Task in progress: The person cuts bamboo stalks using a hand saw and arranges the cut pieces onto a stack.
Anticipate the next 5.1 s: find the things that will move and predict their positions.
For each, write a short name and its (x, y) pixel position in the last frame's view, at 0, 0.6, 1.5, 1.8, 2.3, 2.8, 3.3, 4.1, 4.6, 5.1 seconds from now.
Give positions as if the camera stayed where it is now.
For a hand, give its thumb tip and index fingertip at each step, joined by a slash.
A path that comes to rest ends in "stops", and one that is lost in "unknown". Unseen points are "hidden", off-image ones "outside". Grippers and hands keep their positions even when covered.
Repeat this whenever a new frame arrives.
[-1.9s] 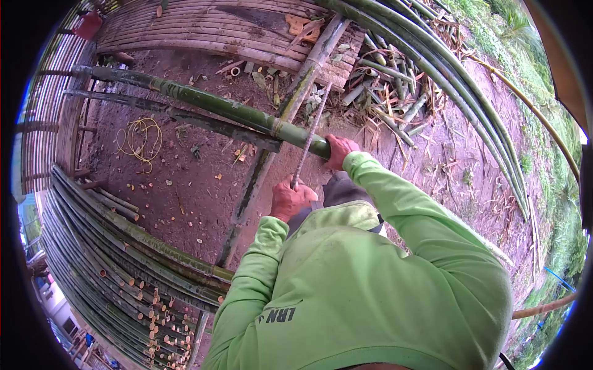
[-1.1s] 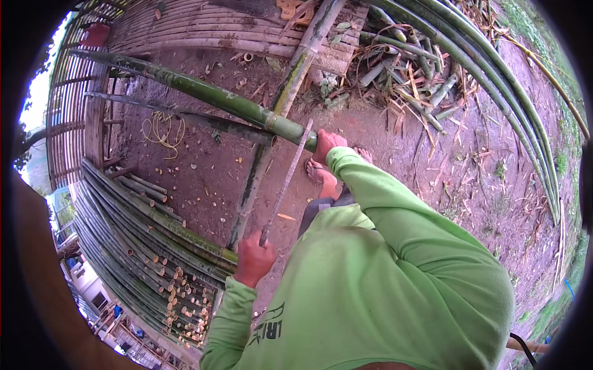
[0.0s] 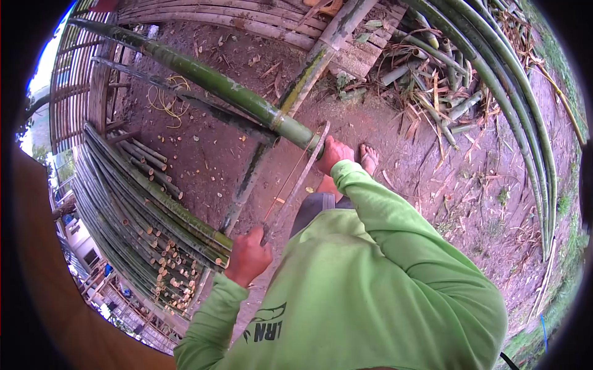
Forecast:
bow saw with orange blade: (296, 180) (322, 133) (321, 131) (318, 147) (292, 197) (322, 134) (293, 193) (296, 180) (293, 186) (308, 137)
thick glossy green bamboo pole: (211, 80) (215, 83) (206, 93) (203, 93) (209, 96) (216, 103) (200, 105) (209, 109) (205, 115) (201, 127)
left hand: (267, 242)/(262, 236) (297, 181)/(296, 177) (298, 175)/(295, 172) (300, 190)/(299, 188) (267, 263)/(260, 258) (295, 180)/(293, 177) (277, 245)/(275, 242) (274, 230)/(273, 224) (271, 237)/(271, 233) (294, 174)/(293, 173)
right hand: (324, 159)/(330, 146) (324, 158)/(331, 146) (318, 164)/(326, 150) (313, 161)/(326, 148) (321, 162)/(327, 151) (317, 164)/(326, 150) (311, 165)/(324, 148) stops

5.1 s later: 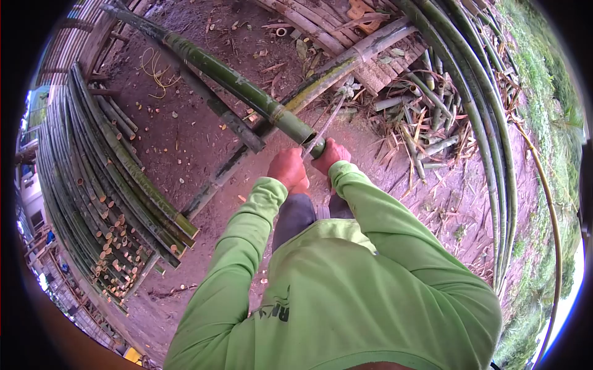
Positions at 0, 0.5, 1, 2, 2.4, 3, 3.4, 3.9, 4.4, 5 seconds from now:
bow saw with orange blade: (323, 126) (319, 138) (306, 149) (182, 174) (183, 152) (210, 119) (222, 121) (225, 130) (222, 136) (224, 147)
thick glossy green bamboo pole: (227, 78) (227, 76) (193, 54) (138, 78) (127, 117) stops
long mottled green bamboo pole: hidden hidden (363, 156) (417, 117) (417, 117) (441, 94) (431, 82) (296, 38) (194, 1) (171, 12)
left hand: (300, 158)/(298, 157) (292, 181)/(291, 180) (277, 198)/(276, 195) (206, 251)/(203, 259) (200, 225)/(196, 233) (215, 164)/(211, 167) (233, 165)/(227, 169) (238, 167)/(234, 170) (234, 177)/(227, 180) (228, 189)/(226, 189)
right hand: (309, 159)/(328, 149) (322, 156)/(331, 143) (352, 147)/(361, 130) (219, 194)/(222, 165) (371, 135)/(391, 113) (429, 133)/(437, 125) (436, 129)/(447, 116) (334, 93)/(343, 73) (347, 144)/(361, 114) (278, 71)/(287, 57)

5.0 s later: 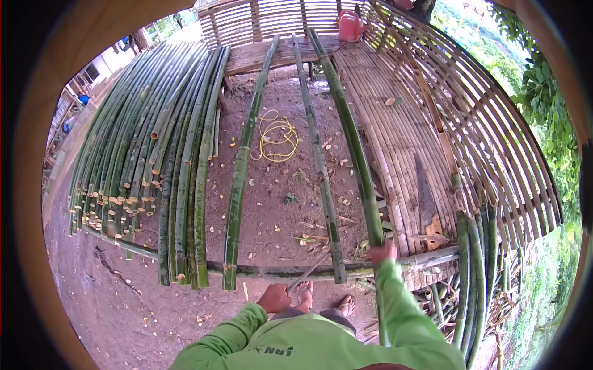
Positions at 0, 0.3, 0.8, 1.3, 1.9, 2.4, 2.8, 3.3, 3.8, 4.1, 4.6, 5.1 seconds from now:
bow saw with orange blade: (308, 272) (303, 272) (304, 270) (309, 277) (316, 302) (347, 286) (344, 283) (340, 284) (339, 285) (336, 309) (353, 308) (371, 299)
long mottled green bamboo pole: (359, 166) (346, 171) (332, 174) (339, 181) (354, 222) (352, 206) (354, 206) (358, 209) (350, 206) (345, 213) (369, 239) (373, 237)
left hand: (289, 297)/(285, 295) (286, 303)/(280, 298) (283, 288)/(281, 285) (291, 294)/(286, 291) (268, 325)/(259, 324) (297, 300)/(292, 298) (291, 296)/(286, 294) (291, 296)/(286, 294) (292, 296)/(290, 295) (290, 319)/(287, 317) (310, 321)/(308, 319) (332, 311)/(331, 310)
right hand: (370, 251)/(379, 244) (354, 189)/(373, 165) (356, 343)/(365, 337) (354, 298)/(370, 288) (347, 314)/(363, 307) (354, 299)/(361, 295) (357, 299)/(361, 296) (357, 299)/(361, 297) (356, 300)/(360, 297) (355, 314)/(360, 312) stops

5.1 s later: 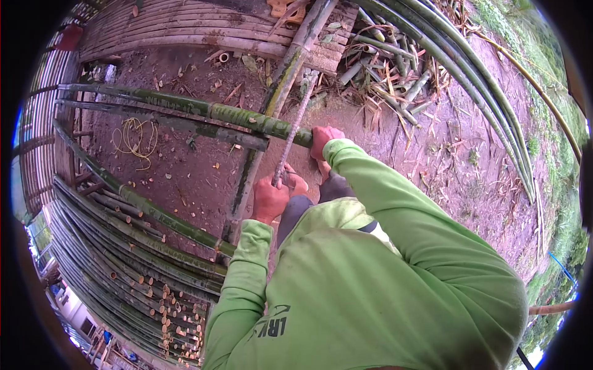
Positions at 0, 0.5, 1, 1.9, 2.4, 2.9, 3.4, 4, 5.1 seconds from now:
bow saw with orange blade: (296, 128) (289, 151) (296, 122) (301, 120) (282, 172) (303, 118) (289, 142) (296, 135) (282, 196)
long mottled green bamboo pole: (190, 107) (194, 106) (189, 104) (190, 107) (189, 111) (190, 112) (191, 114) (191, 115) (150, 105)
left hand: (282, 184)/(281, 184) (274, 212)/(270, 213) (280, 176)/(281, 174) (285, 173)/(285, 173) (266, 230)/(263, 232) (289, 167)/(285, 169) (278, 186)/(276, 183) (285, 182)/(283, 184) (277, 231)/(272, 229)

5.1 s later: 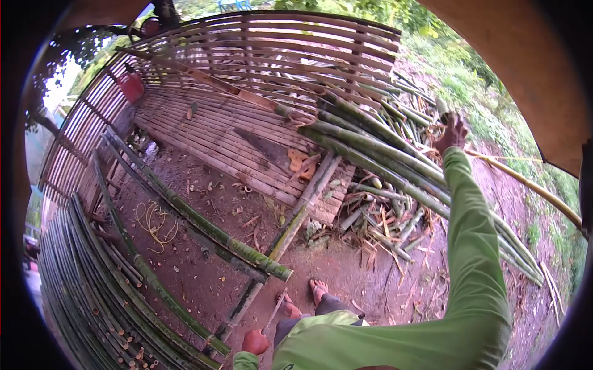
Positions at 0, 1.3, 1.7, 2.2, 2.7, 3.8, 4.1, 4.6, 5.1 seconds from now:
bow saw with orange blade: (274, 313) outside outside outside outside outside outside (220, 367) (206, 363)
thick glossy green bamboo pole: (139, 264) (139, 264) (139, 264) (139, 264) (139, 264) (163, 274) (176, 287) (180, 296) (163, 304)
long mottled green bamboo pole: (190, 215) (167, 287) (162, 270) (139, 310) (130, 345) stops
left hand: (265, 337)/(261, 335) outside outside outside outside outside outside outside outside
right hand: (437, 140)/(453, 110) (276, 345)/(279, 332) (283, 324)/(291, 310) (271, 335)/(264, 314) (213, 361)/(208, 341) (255, 353)/(251, 333) (257, 351)/(252, 332) (253, 350)/(247, 335) (245, 362)/(229, 346)

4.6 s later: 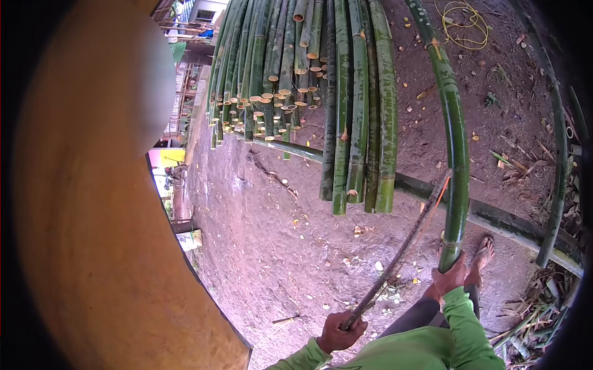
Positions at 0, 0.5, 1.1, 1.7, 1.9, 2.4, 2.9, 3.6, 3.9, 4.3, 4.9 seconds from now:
bow saw with orange blade: (400, 248) (400, 230) hidden (370, 251) (407, 269) (506, 253) (546, 257) (557, 239) (524, 253) (529, 260) (548, 243)
thick glossy green bamboo pole: (452, 106) (418, 85) (411, 48) (402, 38) stops
left hand: (366, 323)/(350, 329) (361, 311)/(346, 319) (402, 346)/(389, 353) (334, 310)/(323, 310) (356, 308)/(346, 307) (454, 289)/(449, 287) (516, 294)/(514, 294) (512, 298)/(506, 296) (489, 306)/(482, 305) (476, 327)/(467, 327) (503, 296)/(499, 293)
right hand: (437, 268)/(458, 249) (410, 253)/(430, 227) (409, 236)/(419, 227) (419, 254)/(435, 228) (472, 316)/(485, 304) unknown

